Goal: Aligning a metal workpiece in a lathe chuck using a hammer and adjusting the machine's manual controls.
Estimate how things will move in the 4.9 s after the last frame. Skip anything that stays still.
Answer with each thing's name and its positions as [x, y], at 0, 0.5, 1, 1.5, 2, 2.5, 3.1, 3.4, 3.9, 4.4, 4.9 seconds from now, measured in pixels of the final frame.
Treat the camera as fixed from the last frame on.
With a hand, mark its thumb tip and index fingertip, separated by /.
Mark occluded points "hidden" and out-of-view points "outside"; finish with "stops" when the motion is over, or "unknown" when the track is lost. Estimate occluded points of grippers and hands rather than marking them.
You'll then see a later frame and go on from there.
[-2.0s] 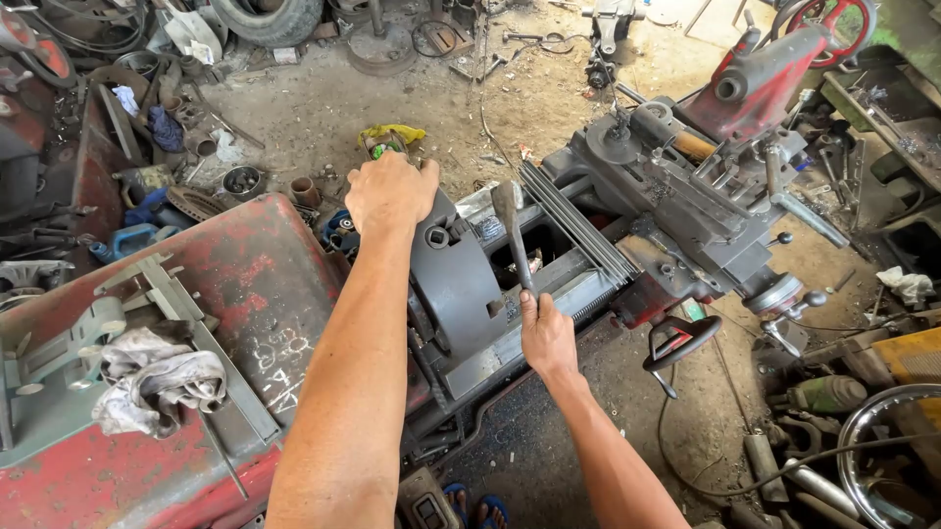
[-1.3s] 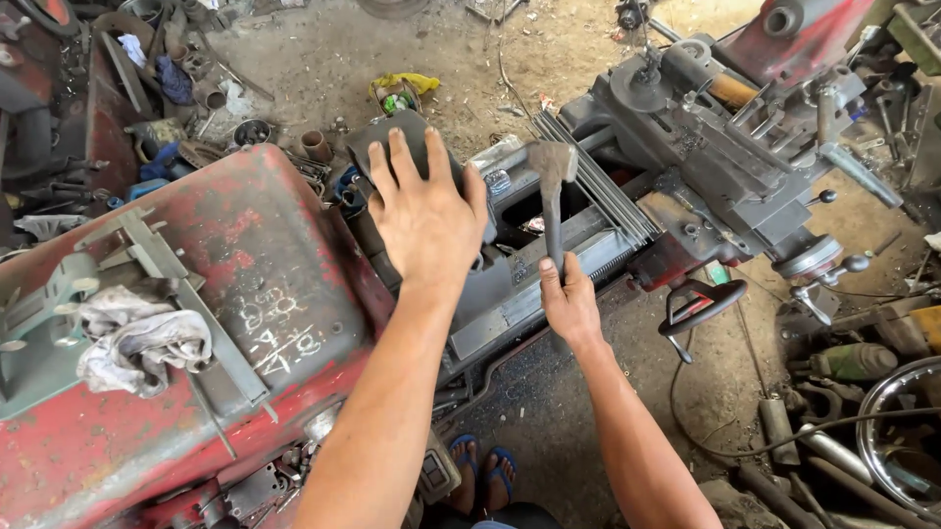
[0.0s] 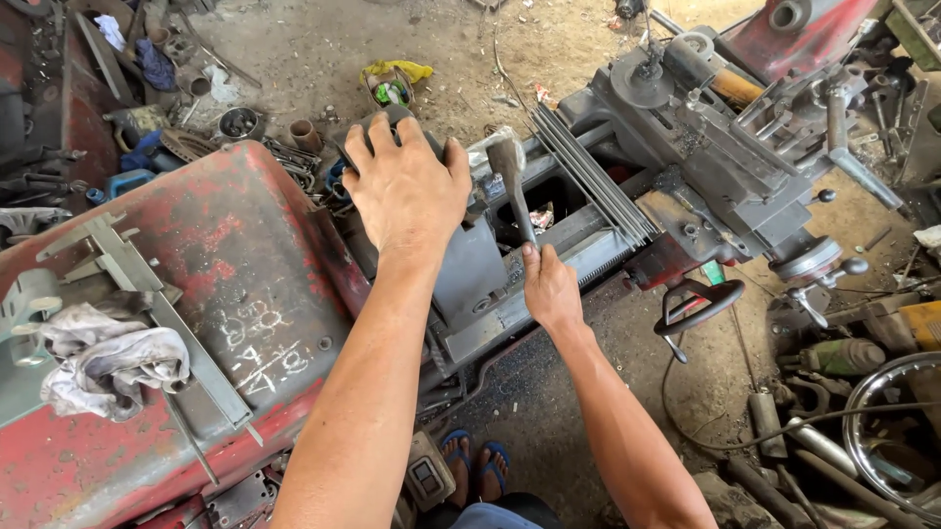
metal hammer: [518, 200] [515, 203] [511, 198] [509, 193] [512, 194] [517, 197] [546, 207] [533, 209] [525, 201] stops
left hand: [451, 149]/[406, 131] [450, 149]/[407, 132] [452, 150]/[408, 134] [449, 148]/[408, 132] [449, 150]/[400, 122] [447, 142]/[400, 121] [487, 205]/[448, 157] [444, 139]/[384, 117] [456, 152]/[399, 127] stops
right hand: [528, 245]/[532, 274] [529, 247]/[534, 276] [527, 245]/[533, 275] [518, 242]/[529, 271] [524, 243]/[532, 274] [529, 244]/[538, 275] [551, 255]/[554, 288] [543, 259]/[549, 286] [531, 252]/[538, 272] stops

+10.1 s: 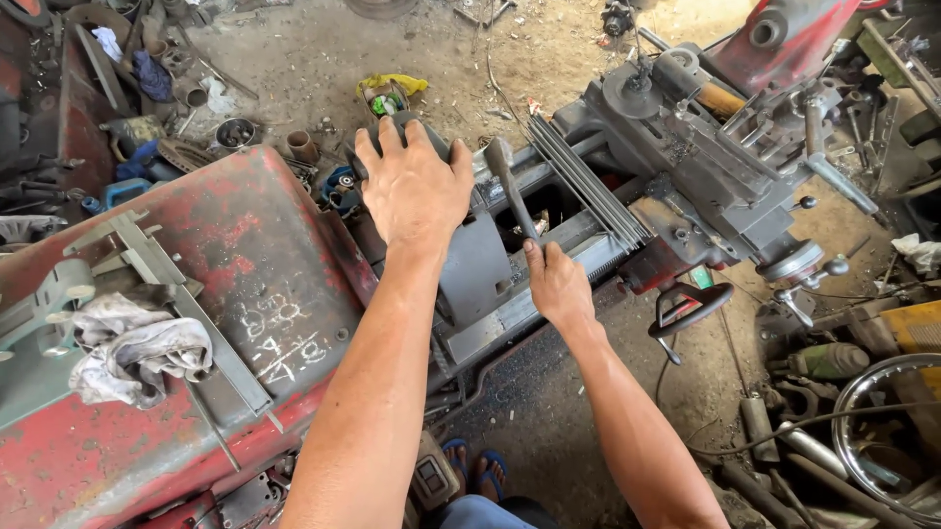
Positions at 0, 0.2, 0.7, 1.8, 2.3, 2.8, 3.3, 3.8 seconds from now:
metal hammer: [515, 198] [518, 203] [515, 198] [523, 189] [530, 192] [531, 186] [543, 195] [546, 213]
left hand: [458, 149]/[412, 130] [458, 149]/[412, 130] [460, 148]/[413, 131] [457, 148]/[412, 131] [456, 147]/[411, 130] [458, 149]/[410, 131] [486, 186]/[438, 153] [459, 146]/[417, 130]
right hand: [526, 242]/[540, 275] [527, 246]/[536, 280] [520, 243]/[530, 274] [528, 235]/[537, 271] [535, 236]/[539, 271] [531, 233]/[534, 268] [548, 241]/[548, 277] [554, 257]/[543, 286]

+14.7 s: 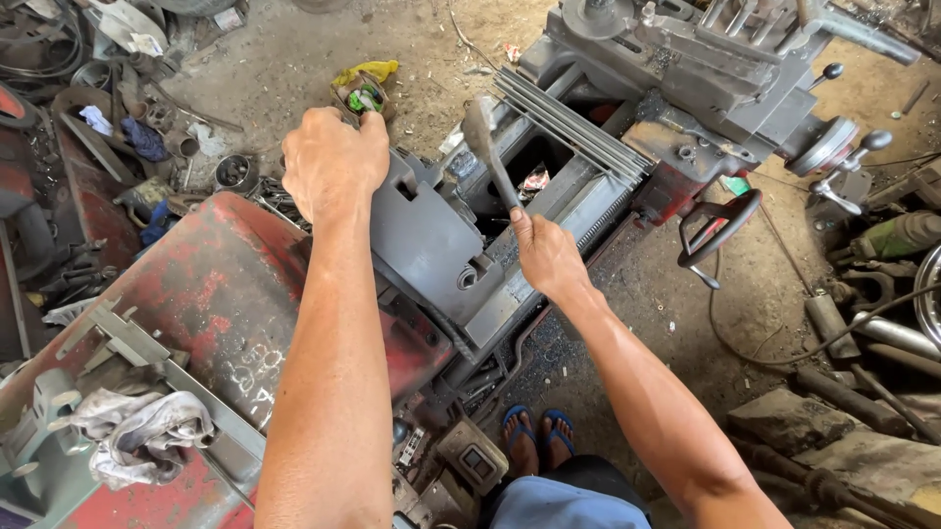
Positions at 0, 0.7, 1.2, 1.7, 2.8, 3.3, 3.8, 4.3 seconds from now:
left hand: [364, 130]/[355, 144] [360, 130]/[353, 139] [358, 125]/[349, 136] [359, 126]/[342, 130] [362, 124]/[350, 135] [397, 151]/[357, 134] [409, 160]/[364, 138] [413, 160]/[364, 139]
right hand: [516, 209]/[519, 248] [530, 197]/[519, 242] [526, 199]/[516, 243] [528, 208]/[511, 253] [524, 206]/[525, 244] [517, 214]/[530, 241] [514, 203]/[523, 227] [518, 209]/[537, 240]

